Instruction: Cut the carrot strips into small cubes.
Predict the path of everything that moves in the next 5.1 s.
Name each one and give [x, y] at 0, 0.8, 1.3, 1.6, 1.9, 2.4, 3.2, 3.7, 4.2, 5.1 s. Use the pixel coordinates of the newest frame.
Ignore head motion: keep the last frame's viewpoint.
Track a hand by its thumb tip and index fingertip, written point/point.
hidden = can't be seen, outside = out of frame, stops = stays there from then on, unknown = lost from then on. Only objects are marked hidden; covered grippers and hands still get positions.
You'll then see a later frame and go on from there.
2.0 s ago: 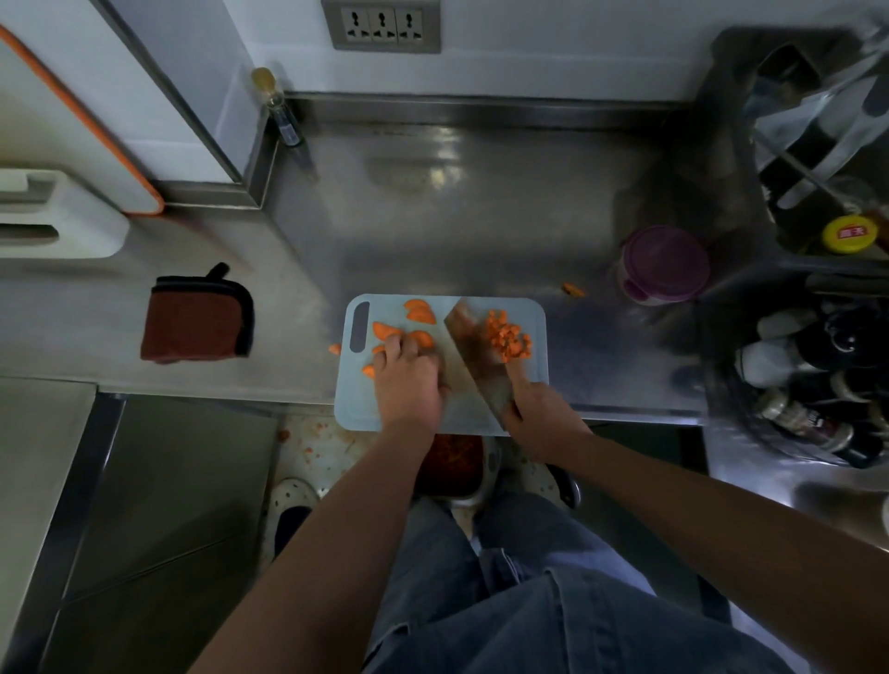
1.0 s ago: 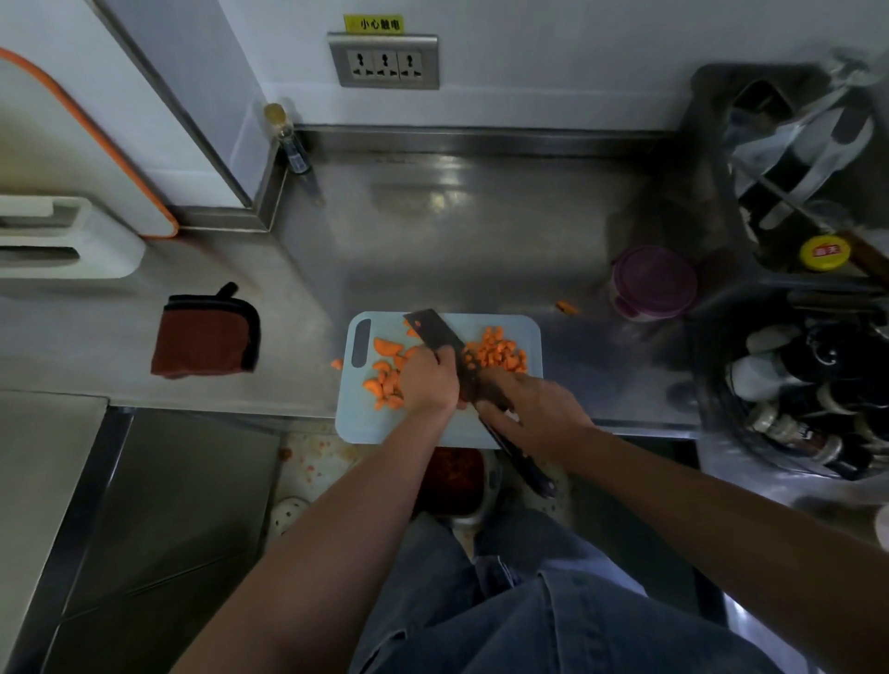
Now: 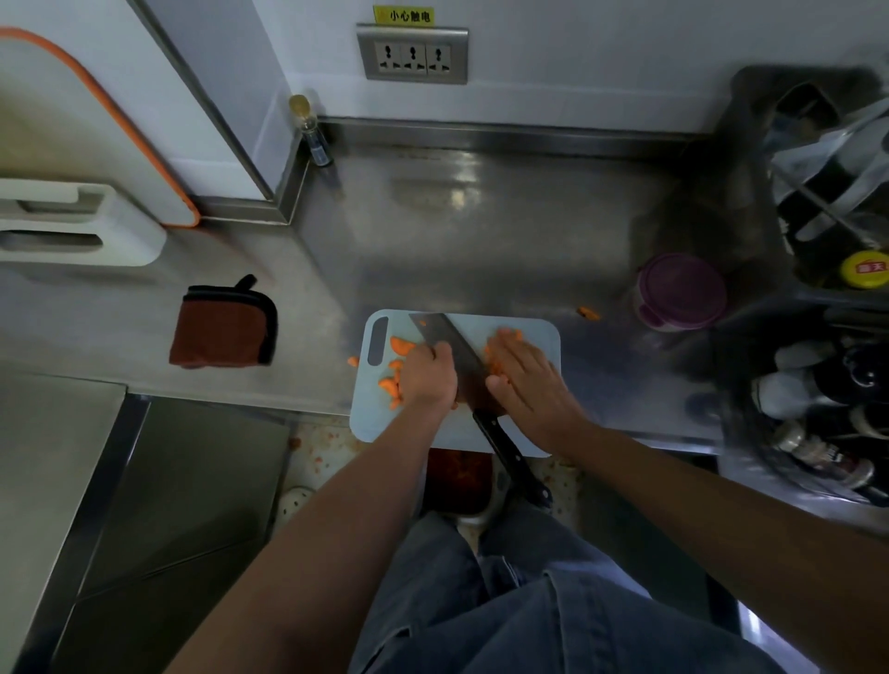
cleaver with black handle: [472, 379] [498, 371] [475, 366] [479, 351] [480, 346] [479, 344] [482, 346] [484, 348] [498, 356] [492, 365]
pile of diced carrot: [510, 345] [525, 358] stops
pile of carrot slices: [394, 375] [394, 375] [404, 373] [407, 351] [415, 340] [399, 357] stops
small bunch of carrot strips: hidden hidden hidden hidden hidden [436, 339] hidden hidden [468, 355] [477, 381]
left hand: [437, 338]/[444, 365] [407, 397]/[397, 373] [413, 362]/[412, 343] [429, 337]/[432, 324] [441, 336]/[441, 326] [448, 345]/[444, 338] [436, 350]/[441, 350] [436, 357]/[442, 346] [475, 353]/[465, 360] [469, 367]/[462, 384]
right hand: [486, 375]/[493, 337] [505, 398]/[504, 400] [490, 395]/[482, 390] [496, 387]/[485, 384] [495, 380]/[485, 378] [497, 377]/[488, 372] [497, 381]/[493, 372] [498, 385]/[490, 374] [513, 393]/[511, 374] [509, 402]/[508, 369]

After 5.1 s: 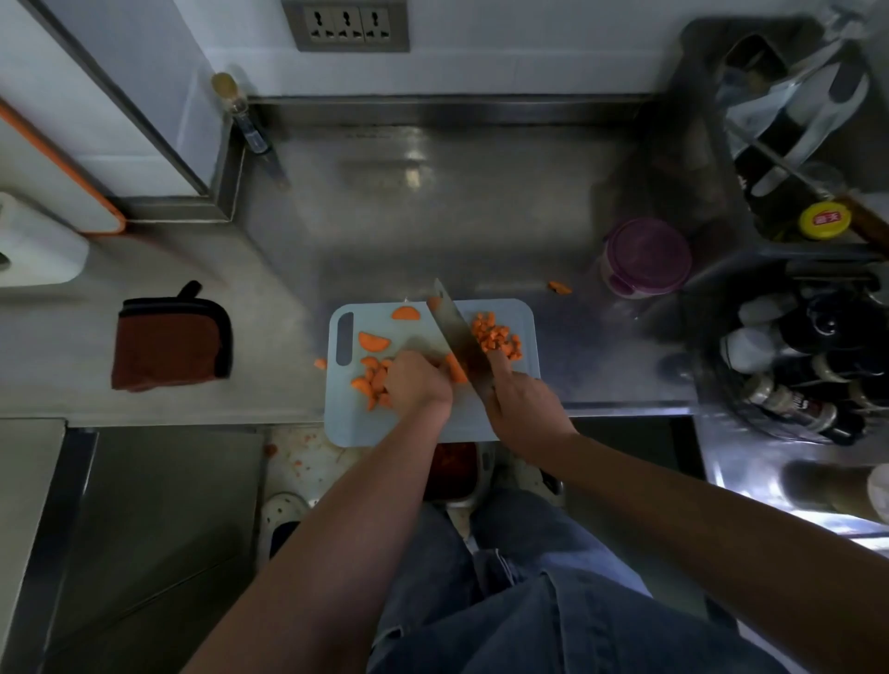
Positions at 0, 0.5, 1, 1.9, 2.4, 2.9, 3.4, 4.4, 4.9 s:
cleaver with black handle: [468, 353] [459, 361] [455, 356] [487, 340] [464, 357] [460, 346] [456, 361] [452, 368] [468, 354]
left hand: [445, 356]/[439, 374] [445, 363]/[439, 371] [432, 376]/[436, 375] [436, 364]/[442, 349] [427, 365]/[432, 361] [440, 372]/[432, 370] [419, 369]/[430, 370] [412, 368]/[421, 368] [434, 377]/[432, 351]
right hand: [489, 389]/[485, 355] [491, 403]/[476, 369] [489, 403]/[474, 371] [504, 374]/[504, 338] [488, 400]/[480, 375] [483, 387]/[477, 363] [484, 406]/[474, 378] [483, 417]/[472, 382] [485, 387]/[485, 370]

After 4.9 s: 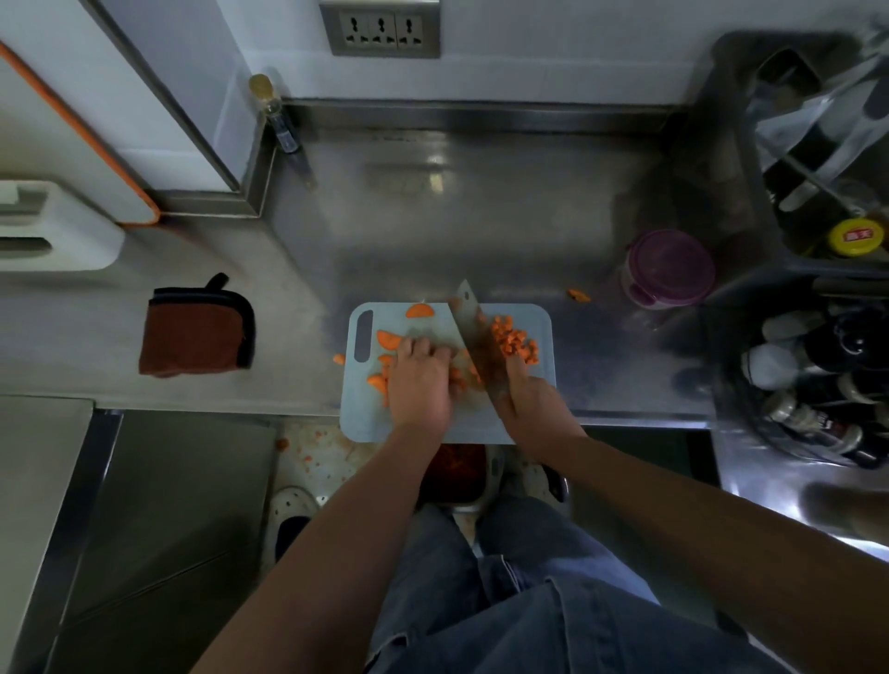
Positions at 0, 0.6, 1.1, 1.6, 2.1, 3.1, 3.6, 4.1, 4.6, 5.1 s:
cleaver with black handle: [485, 356] [489, 377] [480, 370] [457, 378] [457, 338] [471, 348] [473, 370] [477, 360] [473, 358] [479, 355]
pile of carrot slices: [382, 371] [404, 373] [411, 374] [406, 378] [377, 366] [377, 366] [377, 366] [377, 366] [374, 347] [379, 348]
small bunch of carrot strips: hidden hidden hidden hidden hidden [422, 362] [455, 372] stops
left hand: [450, 378]/[448, 351] [446, 398]/[417, 360] [427, 400]/[431, 387] [383, 358]/[374, 375] [372, 359]/[376, 387] [439, 347]/[439, 369] [453, 361]/[447, 375] [440, 357]/[434, 365] [419, 365]/[411, 362] [422, 373]/[418, 371]
right hand: [500, 390]/[501, 373] [515, 417]/[511, 395] [504, 404]/[500, 383] [484, 417]/[479, 396] [473, 371]/[470, 350] [493, 378]/[486, 347] [498, 408]/[491, 390] [499, 390]/[496, 376] [493, 383]/[491, 369] [496, 384]/[495, 365]

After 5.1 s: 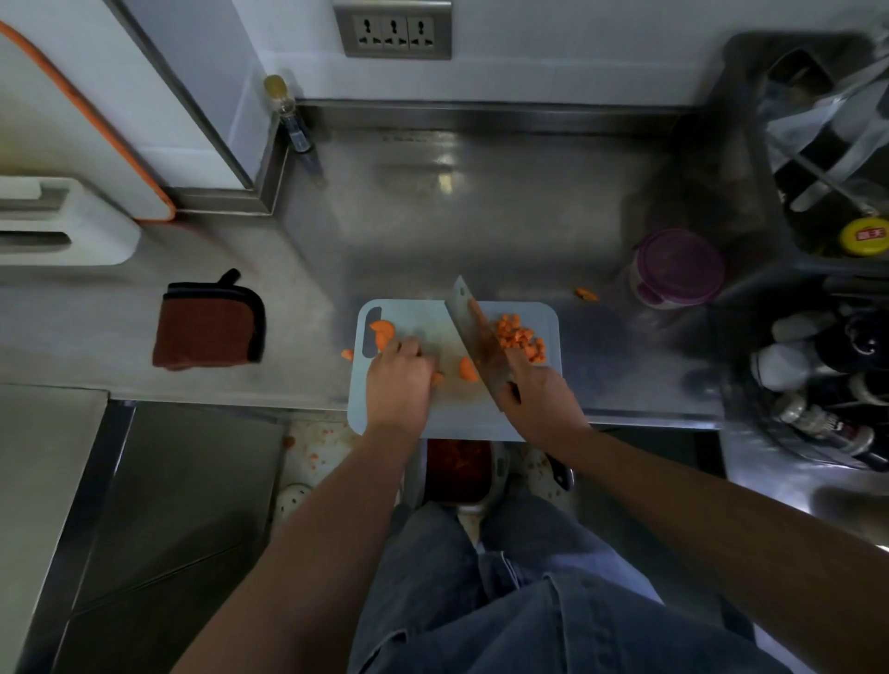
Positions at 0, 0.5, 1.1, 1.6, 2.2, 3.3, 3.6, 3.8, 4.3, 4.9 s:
cleaver with black handle: [486, 352] [488, 358] [484, 358] [478, 359] [468, 358] [472, 359] [461, 354] [462, 356] [464, 357] [509, 325]
left hand: [429, 369]/[425, 367] [467, 361]/[458, 370] [468, 359]/[463, 377] [463, 366]/[452, 374] [473, 375]/[458, 376] [465, 370]/[460, 379] [461, 368]/[455, 376] [467, 369]/[460, 378] [468, 368]/[459, 381] [456, 366]/[471, 341]
right hand: [502, 380]/[502, 362] [512, 389]/[508, 367] [509, 383]/[505, 363] [508, 393]/[496, 363] [501, 396]/[491, 357] [504, 395]/[493, 367] [499, 394]/[485, 360] [498, 394]/[487, 354] [500, 394]/[487, 360] [528, 353]/[528, 340]

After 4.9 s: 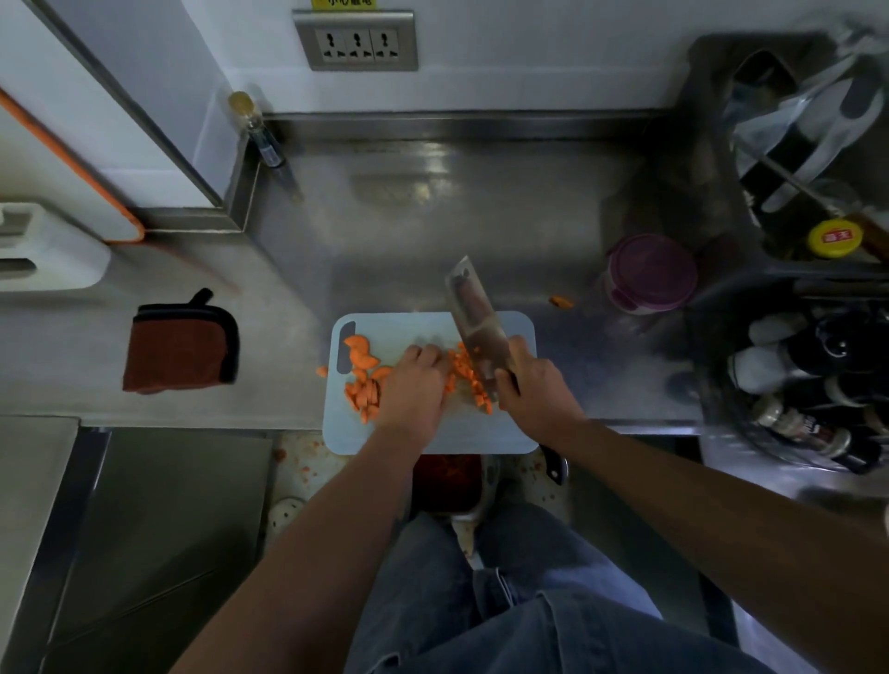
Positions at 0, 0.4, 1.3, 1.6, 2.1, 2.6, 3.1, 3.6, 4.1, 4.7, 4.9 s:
cleaver with black handle: [482, 338] [479, 343] [459, 360] [457, 365] [444, 366] [439, 363] [439, 365] [431, 361] [427, 360] [433, 342] [427, 350]
small bunch of carrot strips: [454, 372] [454, 372] [439, 383] [439, 383] [439, 386] [436, 381] stops
left hand: [431, 380]/[446, 354] [431, 369]/[444, 348] [425, 372]/[428, 370] [435, 382]/[432, 372] [426, 384]/[436, 380] [420, 381]/[426, 370] [416, 381]/[423, 379] [412, 379]/[419, 375] [409, 379]/[417, 376] [420, 380]/[414, 362] [416, 381]/[410, 382]
right hand: [501, 366]/[501, 352] [500, 373]/[499, 345] [482, 390]/[482, 385] [475, 392]/[475, 384] [468, 407]/[464, 384] [468, 397]/[461, 377] [458, 394]/[454, 375] [463, 405]/[450, 365] [463, 402]/[448, 369] [454, 366]/[452, 347] [449, 383]/[446, 358]

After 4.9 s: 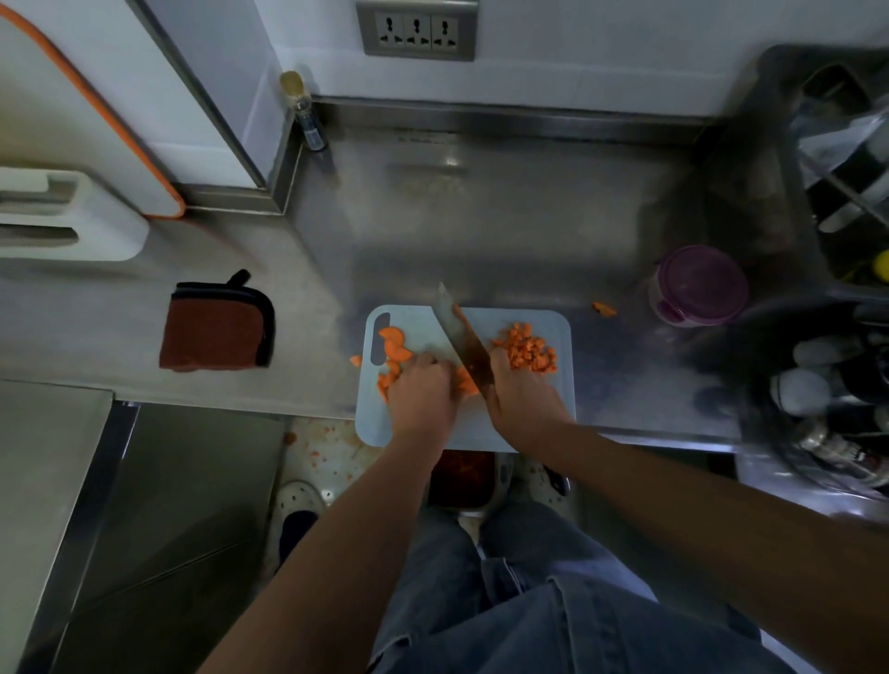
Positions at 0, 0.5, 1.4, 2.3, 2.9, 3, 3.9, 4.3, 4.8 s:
cleaver with black handle: [469, 349] [458, 355] [458, 360] [484, 360] [477, 351] [480, 345] [483, 346] [480, 359] [478, 359]
pile of carrot slices: [393, 359] [393, 359] [393, 359] [393, 359] [407, 372] [406, 371] [387, 366] stops
left hand: [453, 379]/[446, 378] [445, 379]/[447, 380] [436, 384]/[443, 391] [445, 402]/[433, 386] [391, 377]/[388, 373] [398, 376]/[397, 369] [457, 364]/[449, 363] [459, 361]/[443, 377] [466, 361]/[459, 381]
right hand: [491, 383]/[487, 358] [489, 398]/[478, 364] [484, 396]/[477, 373] [505, 389]/[505, 369] [498, 375]/[499, 346] [495, 370]/[499, 337] [506, 372]/[510, 332] [500, 390]/[498, 376] [505, 389]/[501, 373]

